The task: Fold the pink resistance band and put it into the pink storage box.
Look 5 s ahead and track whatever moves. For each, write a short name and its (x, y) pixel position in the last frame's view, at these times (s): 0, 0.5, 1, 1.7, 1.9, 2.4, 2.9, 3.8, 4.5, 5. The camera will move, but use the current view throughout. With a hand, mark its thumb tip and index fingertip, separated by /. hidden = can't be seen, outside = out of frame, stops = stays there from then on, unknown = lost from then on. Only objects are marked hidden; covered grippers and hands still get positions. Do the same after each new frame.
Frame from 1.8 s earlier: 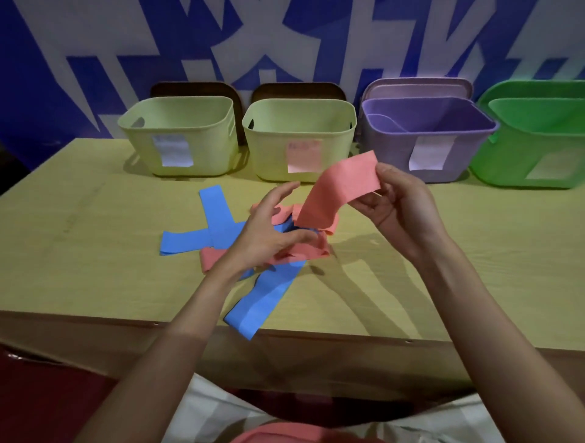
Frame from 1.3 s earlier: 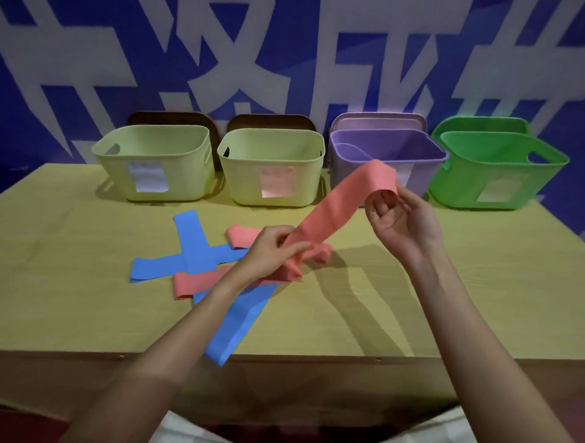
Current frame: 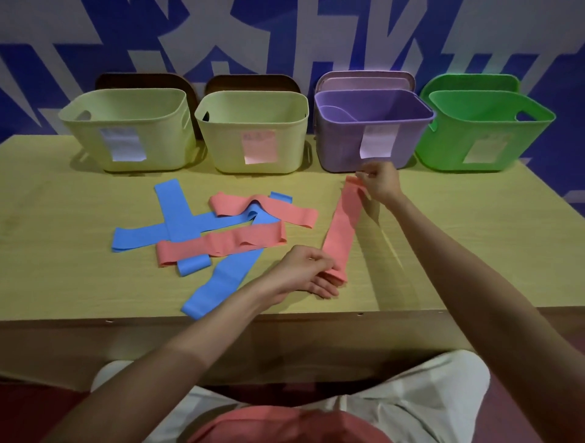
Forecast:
pink resistance band: (342, 228) (342, 226) (343, 238) (342, 244) (342, 245) (342, 244) (343, 243) (343, 244) (343, 242) (343, 239)
left hand: (334, 263)/(340, 272) (319, 266)/(335, 272) (324, 287)/(325, 267) (327, 295)/(327, 286) (330, 294)/(326, 288) (327, 295)/(324, 288) (324, 287)/(323, 282) (328, 288)/(325, 280) (330, 287)/(330, 275) (330, 277)/(330, 272)
right hand: (359, 176)/(361, 174) (341, 275)/(338, 267) (333, 284)/(342, 283) (339, 296)/(344, 293) (340, 296)/(344, 293) (339, 297)/(344, 292) (341, 296)/(346, 291) (345, 292)/(347, 286) (344, 286)/(350, 282) (342, 283)/(348, 279)

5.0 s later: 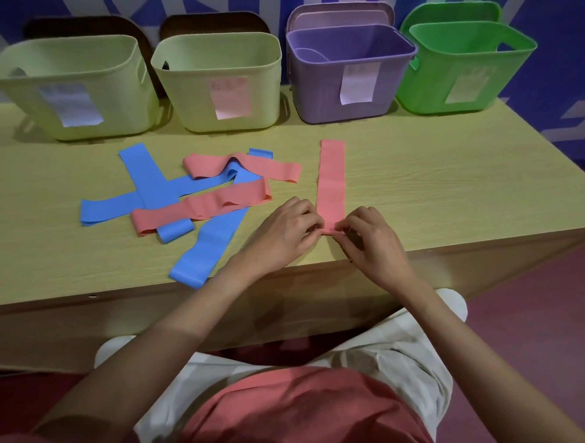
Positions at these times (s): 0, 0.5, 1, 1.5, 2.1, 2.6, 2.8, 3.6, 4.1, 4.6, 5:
left hand: (320, 228)/(319, 224) (320, 226)/(318, 220) (320, 221)/(317, 216) (321, 219)/(319, 210) (322, 213)/(321, 203) (321, 208)/(321, 201) (325, 212)/(325, 199) (331, 206)/(332, 188) (324, 194)/(326, 184) (325, 189)/(328, 179) (327, 184)/(331, 179)
right hand: (333, 233)/(339, 229) (335, 229)/(336, 219) (337, 221)/(341, 218) (335, 217)/(339, 215) (337, 212)/(340, 211) (338, 210)/(339, 207) (343, 210)/(341, 205) (349, 206)/(346, 195) (346, 198)/(345, 185) (347, 195)/(345, 185) (348, 190)/(345, 184)

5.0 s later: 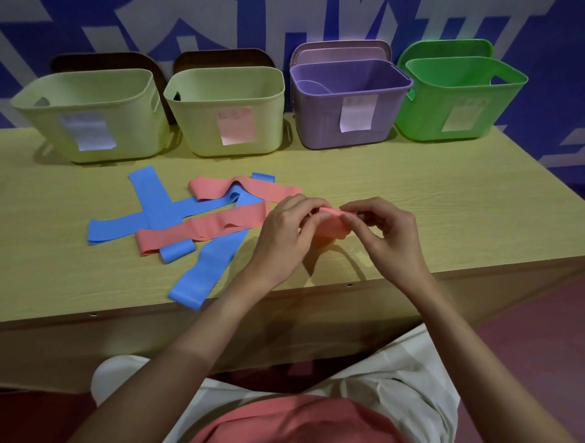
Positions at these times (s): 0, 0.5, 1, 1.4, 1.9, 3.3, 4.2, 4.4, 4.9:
pink resistance band: (333, 222) (333, 224) (332, 218) (330, 215) (323, 218) (310, 218) (300, 223) stops
left hand: (324, 210)/(327, 204) (325, 206)/(326, 205) (326, 208)/(327, 200) (326, 205)/(325, 195) (318, 207)/(318, 201) (306, 204)/(304, 179) (295, 207)/(295, 194) (292, 205)/(294, 194) (300, 209)/(298, 193)
right hand: (344, 216)/(341, 210) (344, 215)/(344, 203) (341, 213)/(342, 196) (341, 208)/(340, 199) (336, 215)/(337, 200) (322, 214)/(327, 196) (312, 211)/(309, 199) (311, 212)/(312, 192) (316, 211)/(315, 201)

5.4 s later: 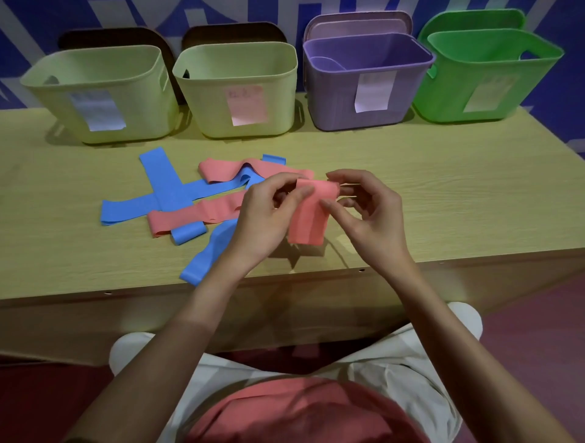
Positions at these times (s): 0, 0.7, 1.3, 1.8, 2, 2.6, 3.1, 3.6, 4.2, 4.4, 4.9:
pink resistance band: (311, 206) (310, 188) (315, 199) (308, 210) (311, 202) (307, 201) (305, 202) (309, 194) (311, 193) (304, 185) (275, 118)
left hand: (307, 184)/(311, 180) (301, 180)/(293, 167) (310, 195)/(311, 175) (307, 191)/(305, 196) (307, 188)/(301, 191) (306, 188)/(306, 183) (297, 175)/(298, 201) (302, 193)/(293, 184) (308, 190)/(302, 185) (303, 187)/(296, 184) (275, 130)/(280, 140)
right hand: (322, 201)/(329, 178) (325, 197)/(328, 177) (336, 200)/(327, 189) (319, 206)/(323, 181) (322, 199)/(325, 181) (321, 193)/(317, 186) (326, 198)/(319, 186) (326, 201)/(325, 188) (329, 196)/(324, 193) (323, 184)/(317, 180) (277, 138)/(290, 114)

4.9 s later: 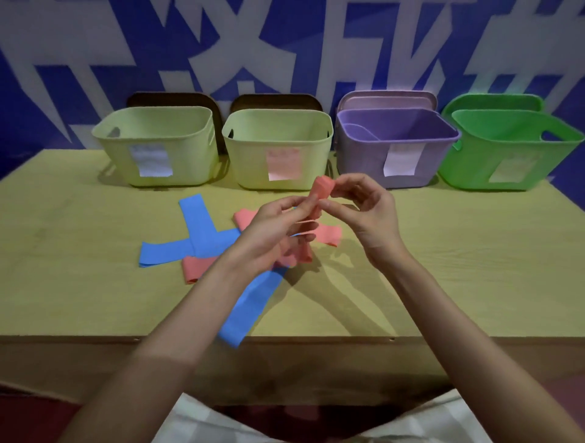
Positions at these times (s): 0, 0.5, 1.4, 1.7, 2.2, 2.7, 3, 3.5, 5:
pink resistance band: (321, 190) (307, 137) (290, 132) (302, 157) (303, 161) (300, 155) hidden hidden hidden
pink resistance band: (206, 268) (206, 268) (206, 268) (206, 268) (206, 268) (206, 268) (206, 268) (206, 268) (273, 250)
left hand: (317, 198)/(320, 206) (307, 139)/(310, 149) (261, 112)/(255, 109) (256, 113)/(246, 126) (255, 111)/(244, 122) (246, 103)/(244, 106) (242, 105)/(242, 101) (224, 211)/(226, 206) (207, 255)/(204, 246)
right hand: (319, 206)/(334, 186) (308, 142)/(309, 132) (290, 136)/(291, 137) (299, 154)/(300, 142) (301, 159)/(302, 150) (287, 142)/(297, 151) (281, 111)/(285, 111) (315, 207)/(311, 208) (343, 221)/(342, 226)

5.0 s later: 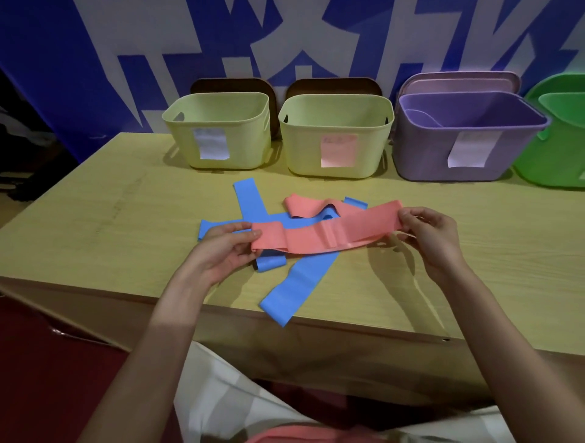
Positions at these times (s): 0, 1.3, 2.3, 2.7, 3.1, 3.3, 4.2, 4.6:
pink resistance band: (327, 235) (396, 260) (400, 261) (405, 262) (406, 263) (405, 263) (392, 261) (415, 257)
blue resistance band: (311, 269) (311, 269) (311, 269) (311, 269) (311, 269) (311, 269) (337, 243) (321, 252)
left hand: (260, 235)/(257, 226) (363, 251)/(370, 242) (398, 241)/(394, 244) (403, 248)/(399, 249) (408, 261)/(405, 259) (406, 275)/(402, 271) (318, 243)/(305, 249) (304, 227)/(298, 229)
right hand: (399, 212)/(398, 216) (473, 251)/(476, 253) (436, 282)/(431, 278) (464, 260)/(468, 257) (478, 255)/(492, 250) (488, 257)/(494, 264) (488, 248)/(486, 260) (516, 246)/(506, 260)

